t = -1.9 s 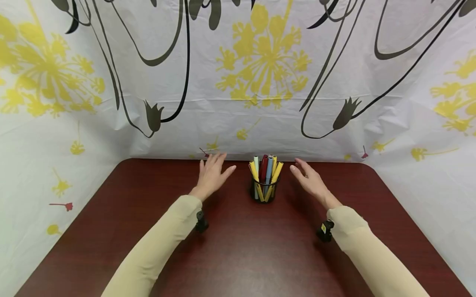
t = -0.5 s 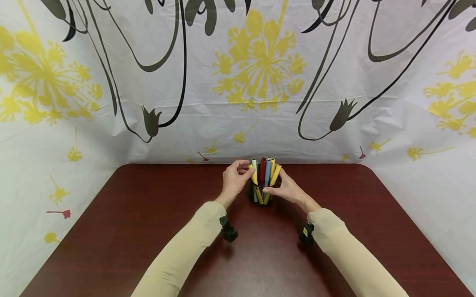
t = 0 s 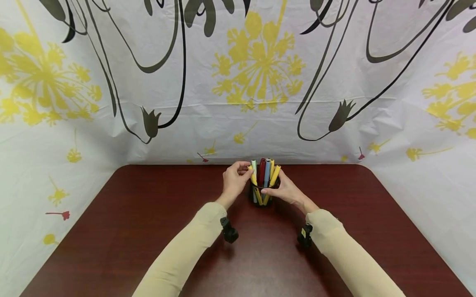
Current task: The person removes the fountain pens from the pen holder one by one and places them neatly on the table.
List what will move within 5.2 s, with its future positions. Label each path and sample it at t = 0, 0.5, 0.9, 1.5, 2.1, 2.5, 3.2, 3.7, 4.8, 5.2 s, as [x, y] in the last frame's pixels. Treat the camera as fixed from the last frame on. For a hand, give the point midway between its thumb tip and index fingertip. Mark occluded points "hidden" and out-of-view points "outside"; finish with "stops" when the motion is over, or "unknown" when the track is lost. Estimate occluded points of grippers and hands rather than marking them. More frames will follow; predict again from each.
yellow fountain pen: [255, 184] [255, 183] [256, 182] [249, 172] [227, 164] [218, 165] [209, 172] [206, 174] stops
left hand: [257, 167] [257, 168] [254, 164] [238, 156] [212, 155] [204, 160] [195, 166] [193, 167] [193, 171] [194, 172]

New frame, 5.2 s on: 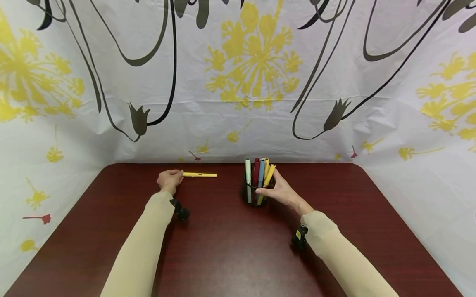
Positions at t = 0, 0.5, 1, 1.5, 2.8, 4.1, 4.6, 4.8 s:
left hand: [186, 171] [186, 171] [186, 171] [186, 171] [209, 162] [255, 159] stops

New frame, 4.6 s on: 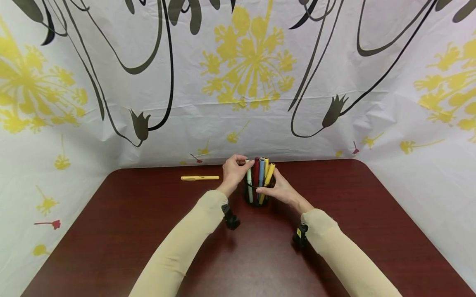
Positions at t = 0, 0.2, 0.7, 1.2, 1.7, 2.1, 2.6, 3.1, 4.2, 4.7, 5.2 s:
pale green fountain pen: [249, 181] [249, 181] [249, 181] [249, 183] [249, 184] [248, 183] [246, 176] [229, 163] [201, 177] [199, 180] [198, 182]
left hand: [255, 160] [256, 161] [255, 162] [254, 166] [254, 168] [253, 168] [245, 161] [218, 151] [189, 166] [188, 172] [187, 180]

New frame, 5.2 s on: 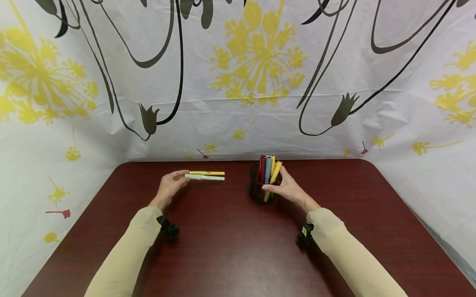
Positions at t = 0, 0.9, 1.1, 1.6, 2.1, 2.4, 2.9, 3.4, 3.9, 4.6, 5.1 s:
left hand: [193, 175] [191, 183] [191, 183] [192, 182] [192, 181] [193, 181] [193, 181] [192, 181] [205, 170] [254, 162] [265, 160]

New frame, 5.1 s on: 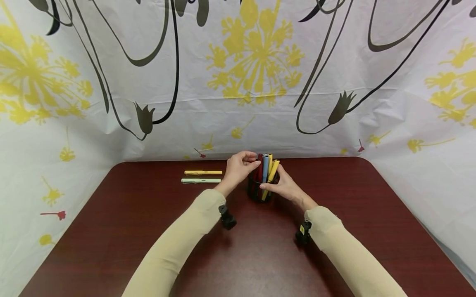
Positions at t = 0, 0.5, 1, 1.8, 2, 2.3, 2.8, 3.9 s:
dark red fountain pen: [260, 175] [260, 175] [261, 174] [259, 175] [258, 175] [258, 175] [257, 175] [234, 160]
left hand: [263, 159] [266, 158] [267, 159] [264, 161] [263, 162] [262, 162] [261, 164] [221, 149]

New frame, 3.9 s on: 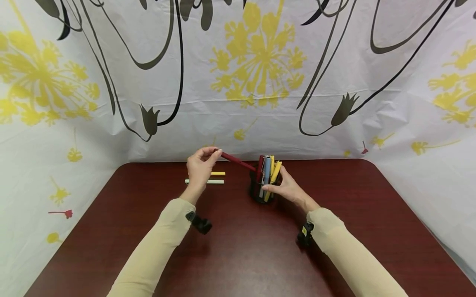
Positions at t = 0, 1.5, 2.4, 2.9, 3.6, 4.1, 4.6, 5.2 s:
dark red fountain pen: [237, 161] [202, 185] stops
left hand: [224, 150] [191, 178] [190, 186] [190, 188] stops

